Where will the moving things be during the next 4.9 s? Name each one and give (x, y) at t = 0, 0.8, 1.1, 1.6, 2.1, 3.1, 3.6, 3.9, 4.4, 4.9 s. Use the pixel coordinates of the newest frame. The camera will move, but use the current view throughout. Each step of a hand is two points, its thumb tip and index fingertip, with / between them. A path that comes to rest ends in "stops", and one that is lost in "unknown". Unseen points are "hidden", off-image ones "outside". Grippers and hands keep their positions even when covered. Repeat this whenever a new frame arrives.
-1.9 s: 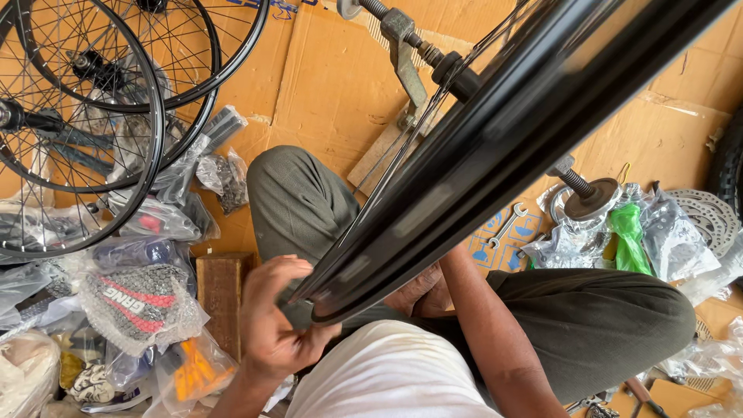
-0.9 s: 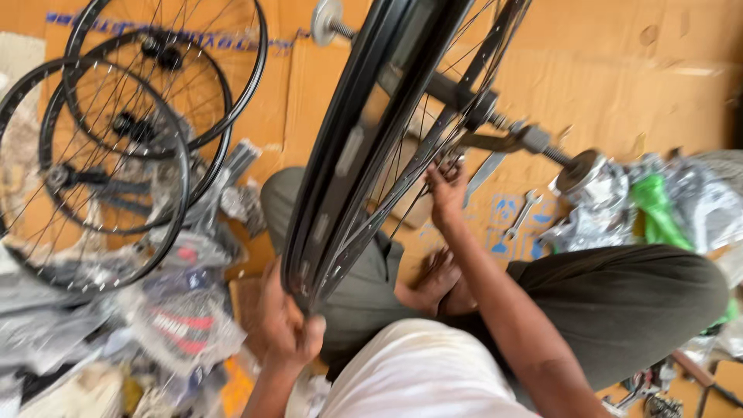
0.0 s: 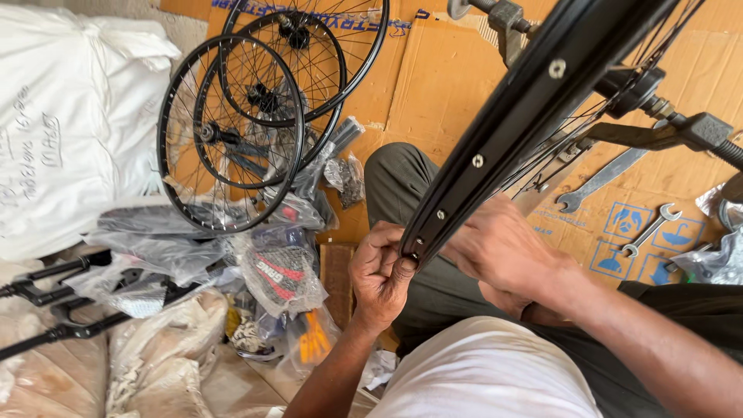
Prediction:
black spoked bicycle wheel: (575, 75) (593, 58) (603, 39) (622, 59) (623, 49) (625, 58) (629, 49) (620, 39) (576, 43) (574, 58)
small round silver spoke wrench: (447, 232) (424, 252) (447, 227) (435, 249) (433, 255) (439, 253) (438, 242) (466, 264) (615, 159) (587, 146)
left hand: (412, 264)/(410, 238) (402, 272)/(392, 241) (409, 262)/(403, 241) (419, 258)/(401, 201) (425, 265)/(430, 234) (416, 267)/(400, 237) (428, 269)/(436, 240) (418, 255)/(404, 203) (333, 233)/(347, 177) (375, 253)/(376, 209)
right hand: (441, 252)/(449, 243) (426, 265)/(432, 237) (457, 248)/(461, 233) (448, 227)/(454, 218) (467, 270)/(458, 250) (451, 243)/(456, 227) (462, 261)/(439, 244) (458, 257)/(473, 256) (572, 160)/(591, 154) (550, 147)/(580, 141)

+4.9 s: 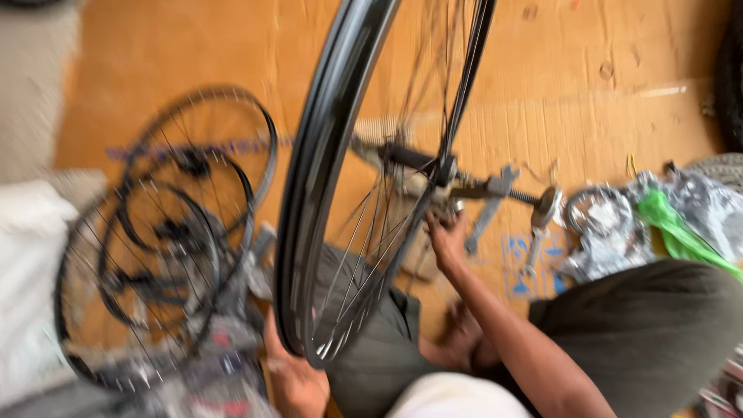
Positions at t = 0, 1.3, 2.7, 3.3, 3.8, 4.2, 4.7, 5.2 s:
black spoked bicycle wheel: (404, 158) (403, 161) (423, 159) (393, 180) (399, 160) (401, 168) (414, 170) (417, 175)
small round silver spoke wrench: (455, 208) hidden hidden (444, 234) (353, 330) (341, 340) (323, 355) (321, 355)
left hand: (288, 358)/(285, 313) (350, 346)/(312, 298) (354, 337)/(325, 310) (322, 389)/(287, 340) (325, 348)/(328, 325) (316, 365)/(313, 330) (320, 365)/(317, 337) (314, 366)/(278, 329)
right hand: (429, 215)/(450, 205) (442, 226)/(437, 222) (432, 229)/(429, 221) (427, 238)/(443, 226) (359, 340)/(351, 318) (353, 351)/(334, 332) (339, 357)/(326, 334) (336, 347)/(339, 341)

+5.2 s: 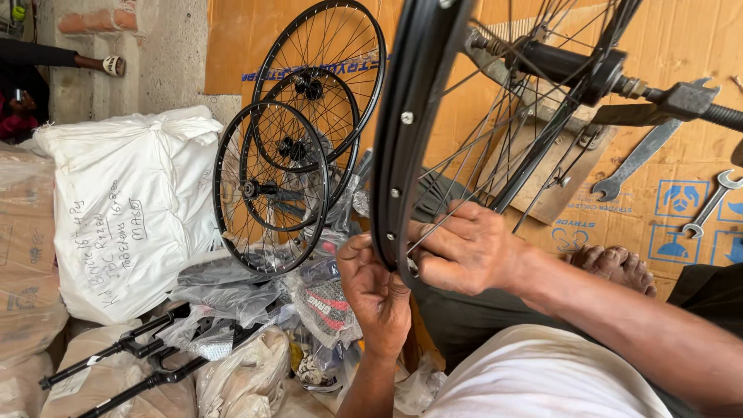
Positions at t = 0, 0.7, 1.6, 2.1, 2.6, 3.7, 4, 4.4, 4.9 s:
black spoked bicycle wheel: (551, 64) (551, 63) (546, 63) (550, 53) (541, 51) (536, 60) (551, 50) (561, 10) (539, 65)
small round silver spoke wrench: (412, 265) (421, 268) (421, 249) (417, 256) (413, 263) (553, 183) (616, 129) (614, 94) (591, 148)
left hand: (403, 272)/(373, 234) (406, 283)/(393, 247) (399, 280)/(406, 244) (408, 270)/(401, 244) (399, 275)/(377, 221) (355, 257)/(354, 211) (381, 223)/(369, 204) (404, 228)/(378, 196) (451, 294)/(425, 247)
right hand: (427, 260)/(431, 255) (435, 265)/(428, 241) (434, 262)/(434, 248) (428, 267)/(413, 238) (421, 253)/(422, 244) (532, 191)/(534, 184) (571, 140)/(604, 125) (570, 105)/(598, 93) (560, 151)/(578, 141)

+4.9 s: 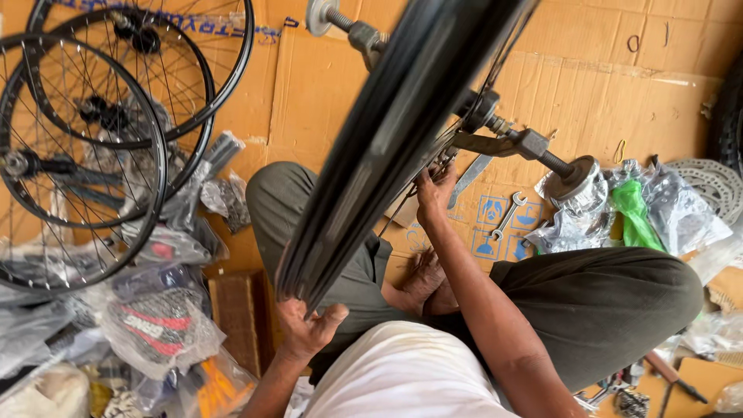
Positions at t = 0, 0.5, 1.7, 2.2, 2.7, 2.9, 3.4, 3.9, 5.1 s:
black spoked bicycle wheel: (430, 93) (461, 90) (444, 76) (426, 81) (453, 93) (430, 89) (411, 73) (443, 100) (448, 87)
small round silver spoke wrench: (442, 167) hidden hidden hidden hidden (438, 164) (423, 180) (350, 268) (359, 291)
left hand: (341, 309)/(310, 260) (353, 272)/(312, 231) (344, 264)/(323, 237) (311, 297)/(258, 246) (338, 280)/(307, 242) (338, 277)/(325, 263) (280, 296)/(269, 239) (308, 299)/(310, 271) (290, 319)/(276, 276)
right hand: (420, 167)/(433, 159) (418, 172)/(418, 166) (421, 172)/(425, 164) (413, 175)/(418, 166) (417, 167)/(427, 157) (418, 168)/(429, 159) (415, 187)/(417, 186) (364, 277)/(350, 256) (351, 307)/(371, 292)

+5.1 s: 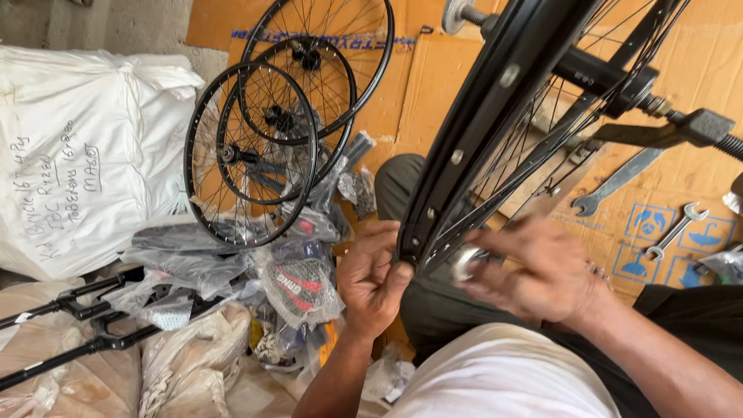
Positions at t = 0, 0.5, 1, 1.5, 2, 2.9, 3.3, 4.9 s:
black spoked bicycle wheel: (575, 70) (593, 64) (610, 68) (603, 71) (574, 75) (608, 88) (561, 72) (635, 85)
small round silver spoke wrench: (467, 262) (460, 250) (453, 235) (435, 258) (441, 251) hidden hidden (718, 195)
left hand: (404, 270)/(397, 237) (419, 260)/(418, 230) (419, 262)/(417, 224) (419, 263)/(414, 230) (411, 255)/(405, 229) (400, 255)/(416, 239) (359, 219)/(380, 199) (425, 208)/(428, 199)
right hand: (458, 277)/(477, 264) (445, 259)/(438, 232) (447, 257)/(451, 229) (454, 245)/(441, 233) (474, 286)/(452, 262) (503, 265)/(497, 251) outside (667, 202)/(692, 189)

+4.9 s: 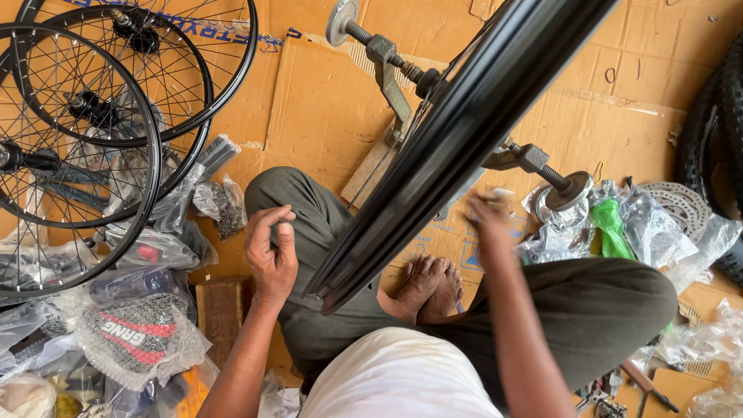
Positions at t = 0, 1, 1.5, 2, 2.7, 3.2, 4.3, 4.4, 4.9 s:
black spoked bicycle wheel: (464, 110) (436, 107) (435, 106) (437, 108) (440, 109) (431, 107) (436, 104) (432, 102) (441, 111)
small round silver spoke wrench: (500, 194) hidden hidden hidden hidden hidden (429, 171) (426, 174) hidden
left hand: (286, 222)/(288, 210) (310, 301)/(304, 256) (336, 301)/(308, 256) (336, 295)/(313, 257) (343, 291)/(314, 258) (324, 322)/(291, 275) (320, 301)/(302, 274) (324, 316)/(278, 273) (279, 311)/(273, 243)
right hand: (474, 201)/(486, 190) (404, 175)/(426, 166) (405, 172)/(430, 165) (406, 172)/(427, 167) (405, 172)/(419, 166) (408, 179)/(426, 169) (406, 174)/(432, 165) (408, 174)/(431, 165) (402, 236)/(398, 224)

